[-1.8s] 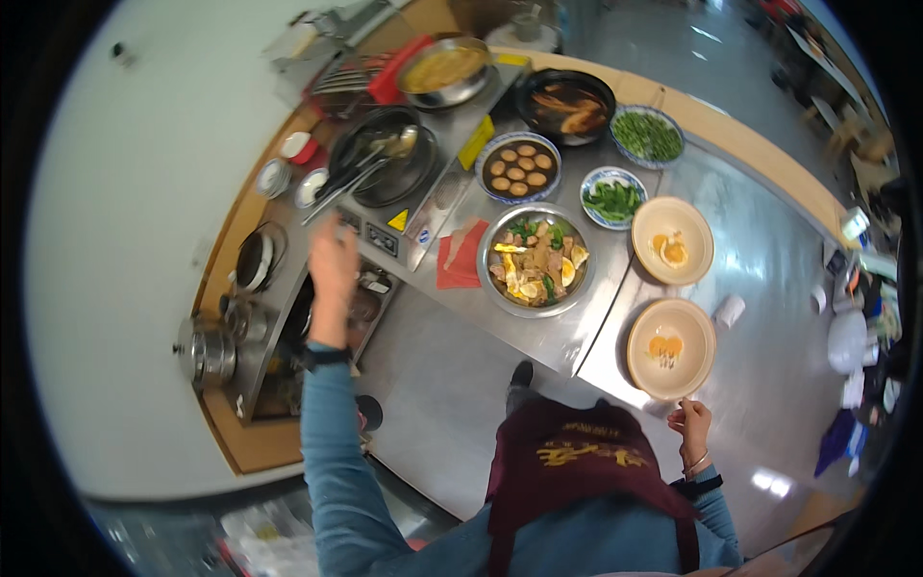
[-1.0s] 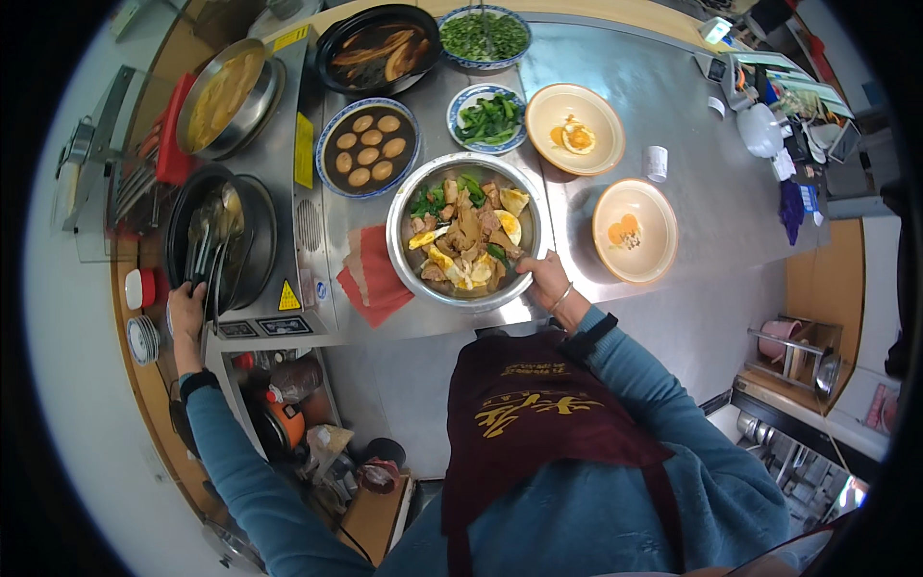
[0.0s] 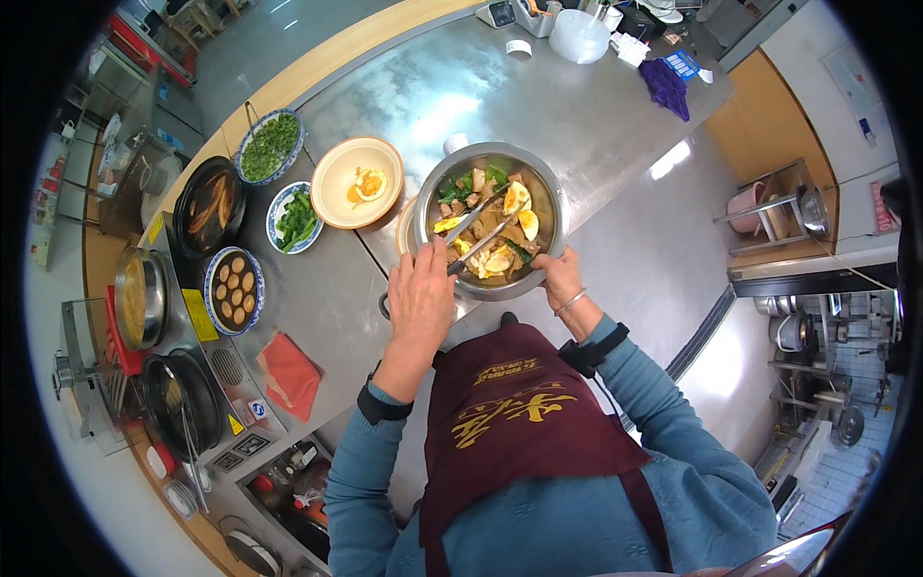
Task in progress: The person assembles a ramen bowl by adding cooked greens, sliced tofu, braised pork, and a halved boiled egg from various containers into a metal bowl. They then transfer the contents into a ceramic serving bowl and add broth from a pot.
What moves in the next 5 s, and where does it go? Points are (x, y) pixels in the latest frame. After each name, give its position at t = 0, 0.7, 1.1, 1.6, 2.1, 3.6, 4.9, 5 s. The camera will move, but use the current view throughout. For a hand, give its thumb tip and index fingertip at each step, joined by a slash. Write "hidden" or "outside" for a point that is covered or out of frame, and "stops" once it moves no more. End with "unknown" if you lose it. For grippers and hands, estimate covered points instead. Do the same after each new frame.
stainless steel mixing bowl: (490, 221) (491, 209) (488, 201) (479, 193) (467, 193) (486, 187) (503, 178) (505, 173)
metal tongs with black grips: (469, 238) (451, 250) (454, 272) (422, 289) (421, 254) (411, 253) (457, 254) (454, 254)
mix of greens, tofu, pork and egg: (487, 222) (488, 218) (481, 211) (455, 224) (454, 235) stops
left hand: (452, 279)/(440, 238) (438, 289)/(424, 276) (448, 312)/(427, 280) (419, 326)/(396, 298) (418, 288)/(397, 264) (408, 303)/(385, 280) (456, 299)/(438, 287) (459, 304)/(439, 289)
right hand: (532, 261)/(530, 243) (534, 250)/(534, 226) (535, 247)/(536, 220) (532, 249)/(540, 206) (531, 256)/(537, 205) (552, 241)/(559, 194) (566, 224)/(566, 171) (563, 221)/(564, 168)

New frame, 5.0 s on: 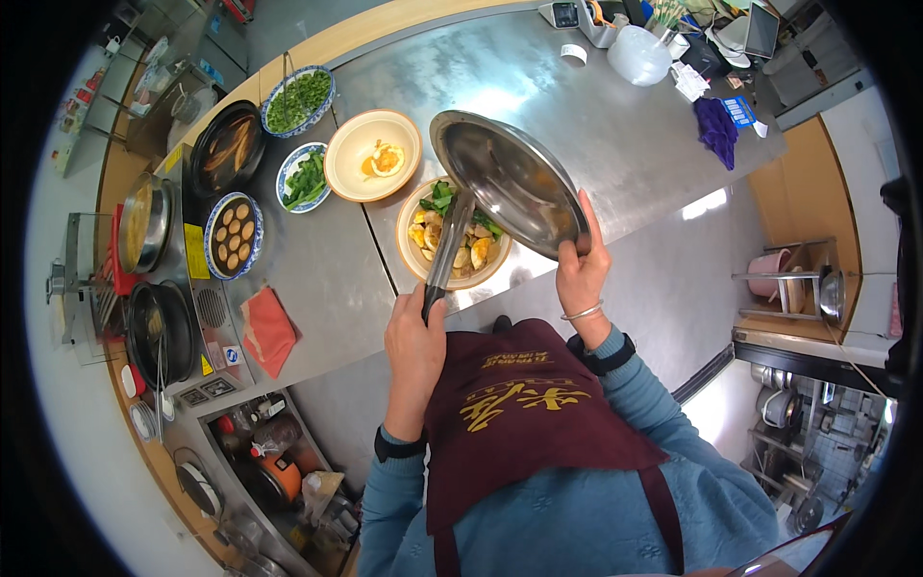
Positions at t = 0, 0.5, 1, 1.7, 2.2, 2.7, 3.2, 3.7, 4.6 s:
stainless steel mixing bowl: (512, 183) (554, 167) (574, 192) (369, 265) (311, 306) (308, 298) stops
metal tongs with black grips: (448, 252) (452, 246) (423, 252) (247, 352) (231, 350) (414, 229) (389, 241) (402, 253) (302, 469)
left hand: (442, 304)/(427, 283) (445, 292)/(423, 267) (414, 297)/(397, 274) (262, 384)/(243, 375) (240, 382)/(223, 368) (390, 262)/(377, 250) (365, 274)/(353, 248) (393, 289)/(378, 274) (329, 486)/(325, 485)
right hand: (571, 245)/(585, 189) (604, 233)/(620, 191) (612, 261)/(620, 244) (450, 294)/(454, 275) (354, 312)/(360, 305) (493, 284)/(492, 274) (492, 279)/(488, 269) (495, 307)/(489, 298) (405, 389)/(406, 388)

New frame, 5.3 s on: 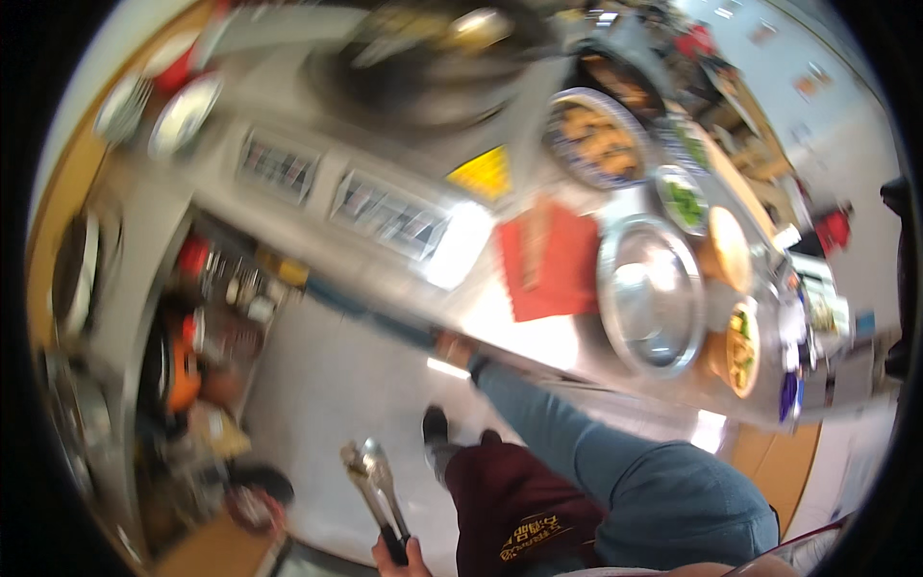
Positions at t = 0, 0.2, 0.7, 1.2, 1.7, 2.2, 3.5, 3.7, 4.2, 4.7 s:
metal tongs with black grips: (378, 499) (411, 437) (739, 329) (740, 327) (759, 341) (741, 324) (768, 344) (767, 335) (773, 348) (759, 368)
red-handled kitchen scissors: hidden (465, 424) (711, 470) (733, 436) (741, 397) (740, 414) (741, 406) (748, 421) (740, 411) (730, 419)
left hand: (409, 538)/(389, 530) (424, 506)/(385, 475) (738, 346)/(717, 323) (743, 337)/(731, 321) (758, 349)/(768, 320) (748, 335)/(736, 310) (773, 346)/(782, 319) (769, 343)/(776, 316) (778, 359)/(785, 328) (760, 384)/(768, 350)
right hand: (443, 326)/(452, 310) (475, 437)/(479, 411) (712, 486)/(699, 469) (746, 444)/(717, 438) (747, 397)/(733, 409) (751, 414)/(728, 424) (749, 413)/(734, 427) (758, 422)/(736, 435) (749, 415)/(727, 426) (742, 422)/(715, 436)

